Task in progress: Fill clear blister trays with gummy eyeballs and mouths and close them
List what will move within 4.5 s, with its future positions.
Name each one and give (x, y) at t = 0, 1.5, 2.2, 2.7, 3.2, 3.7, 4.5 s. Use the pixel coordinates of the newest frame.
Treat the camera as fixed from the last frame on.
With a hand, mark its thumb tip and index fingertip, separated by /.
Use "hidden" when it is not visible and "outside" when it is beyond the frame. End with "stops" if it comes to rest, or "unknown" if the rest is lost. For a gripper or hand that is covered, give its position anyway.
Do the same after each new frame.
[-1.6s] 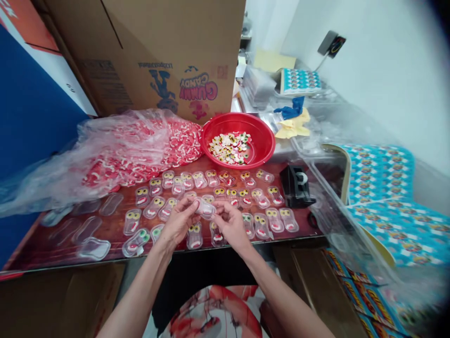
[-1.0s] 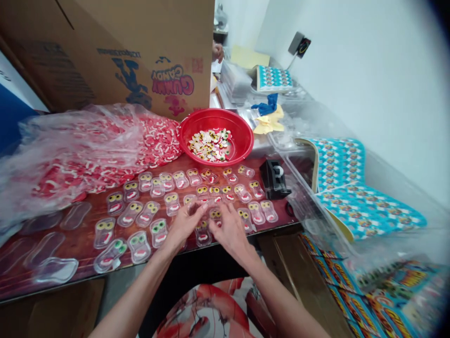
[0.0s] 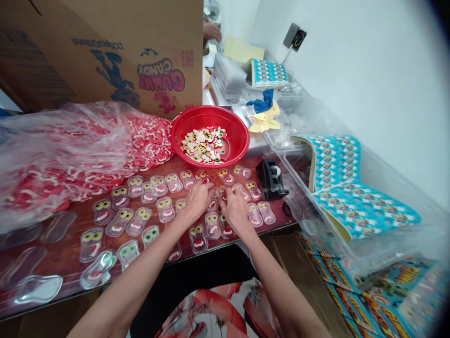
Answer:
clear plastic blister lid: (218, 195) (209, 201) stops
left hand: (212, 190)/(213, 189) (205, 197)/(207, 189) (202, 192)/(205, 190) (202, 190)/(206, 190) (205, 189)/(205, 189) (205, 190)/(206, 191) (205, 201)/(207, 196)
right hand: (223, 201)/(225, 191) (214, 207)/(213, 199) (216, 203)/(214, 202) (218, 201)/(216, 200) (220, 200)/(218, 197) (209, 207)/(210, 199) (211, 208)/(210, 198)

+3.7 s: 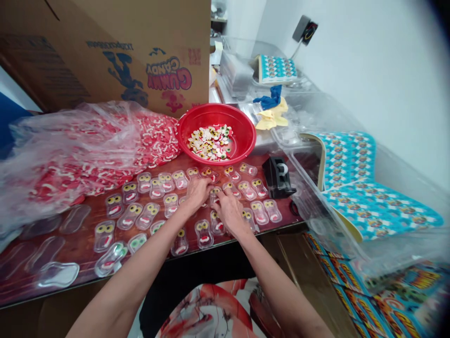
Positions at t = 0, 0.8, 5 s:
left hand: (211, 186)/(212, 188) (210, 197)/(212, 193) unknown
right hand: (215, 204)/(216, 196) (217, 205)/(216, 195) (134, 311)/(133, 317)

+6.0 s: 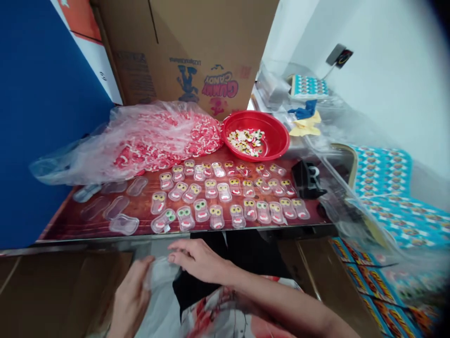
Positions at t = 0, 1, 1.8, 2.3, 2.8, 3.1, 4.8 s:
clear plastic blister lid: (162, 269) (226, 191) (231, 184) stops
left hand: (156, 264)/(160, 257) (226, 183)/(224, 189) (229, 178)/(227, 179) (228, 179)/(225, 179) (216, 173)/(213, 182) (146, 204)/(149, 210) unknown
right hand: (171, 259)/(166, 255) (242, 187)/(238, 179) (241, 188)/(235, 181) (240, 189)/(236, 181) (244, 192)/(235, 187) (244, 195)/(240, 189) unknown

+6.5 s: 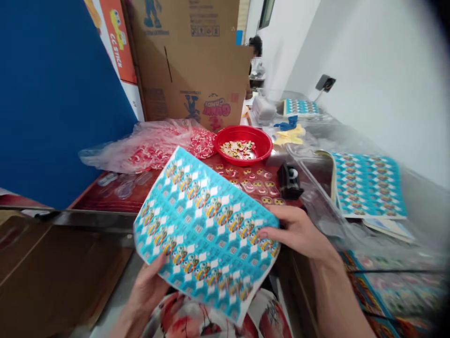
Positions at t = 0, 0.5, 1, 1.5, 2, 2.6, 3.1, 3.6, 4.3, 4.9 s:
blue sticker sheet with yellow backing: (207, 233) (191, 288) (221, 295) (211, 258) (200, 247) (207, 246) (203, 248) (214, 242) (214, 242) (212, 235)
left hand: (168, 252)/(170, 235) (143, 300)/(138, 258) (154, 301)/(160, 282) (161, 286)/(167, 276) (169, 258)/(161, 270) (172, 244)/(157, 260) (174, 251)/(167, 252) unknown
right hand: (257, 236)/(257, 234) (249, 286)/(254, 294) (278, 279)/(265, 285) (264, 259)/(256, 261) (246, 249)/(257, 262) (247, 257)/(254, 258) (251, 259)/(260, 263) (219, 251)/(219, 245) (250, 256)/(241, 259) (245, 256)/(245, 263)

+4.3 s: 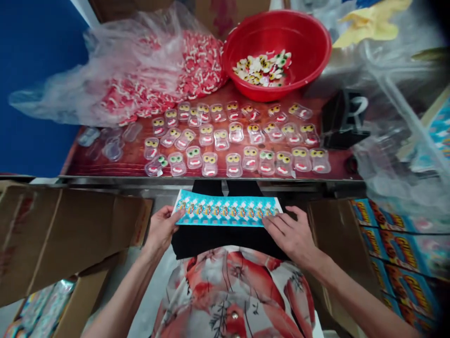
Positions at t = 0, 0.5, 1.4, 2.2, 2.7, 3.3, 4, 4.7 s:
blue sticker sheet with yellow backing: (228, 210) (224, 205) (240, 212) (203, 212) (204, 210) (208, 210) (209, 207) (207, 205)
left hand: (186, 212)/(175, 214) (177, 184)/(170, 192) (237, 224)/(237, 222) (196, 243)/(193, 242) (199, 235)/(199, 235) (210, 229)/(212, 230) (211, 225)/(212, 226) (209, 222)/(208, 223)
right hand: (271, 222)/(259, 224) (268, 228)/(268, 235) (232, 234)/(231, 232) (202, 229)/(199, 230) (201, 229)/(196, 233) (212, 224)/(209, 231) (212, 222)/(211, 228) (209, 218)/(210, 222)

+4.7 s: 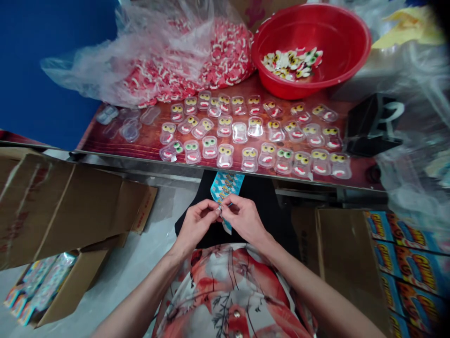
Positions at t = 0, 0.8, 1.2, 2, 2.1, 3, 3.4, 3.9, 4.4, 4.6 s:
blue sticker sheet with yellow backing: (226, 192) (209, 208) stops
small blue sticker label: (222, 215) (243, 178) (209, 171) (199, 171) (199, 173) (200, 177) (201, 176) (207, 178) (209, 192) (208, 189)
clear blister tray with green gummy eyes and mouth: (171, 150) (171, 150) (167, 147) (207, 171) (206, 171) (208, 174) (210, 175) (215, 179) (213, 183) (206, 181)
left hand: (222, 212)/(220, 213) (166, 170)/(163, 168) (167, 154)/(161, 148) (208, 183)/(203, 175) (208, 183)/(205, 177) (204, 172)/(206, 176) (208, 171)/(206, 178) (211, 181)/(214, 186) (217, 188)/(216, 190) (199, 175)/(218, 186)
right hand: (222, 208)/(222, 212) (258, 183)/(261, 184) (229, 174)/(226, 176) (217, 181)/(211, 181) (215, 182)/(208, 183) (216, 180)/(221, 176) (216, 182)/(225, 177) (213, 188)/(223, 170) (204, 192)/(212, 189) (202, 185)/(215, 187)

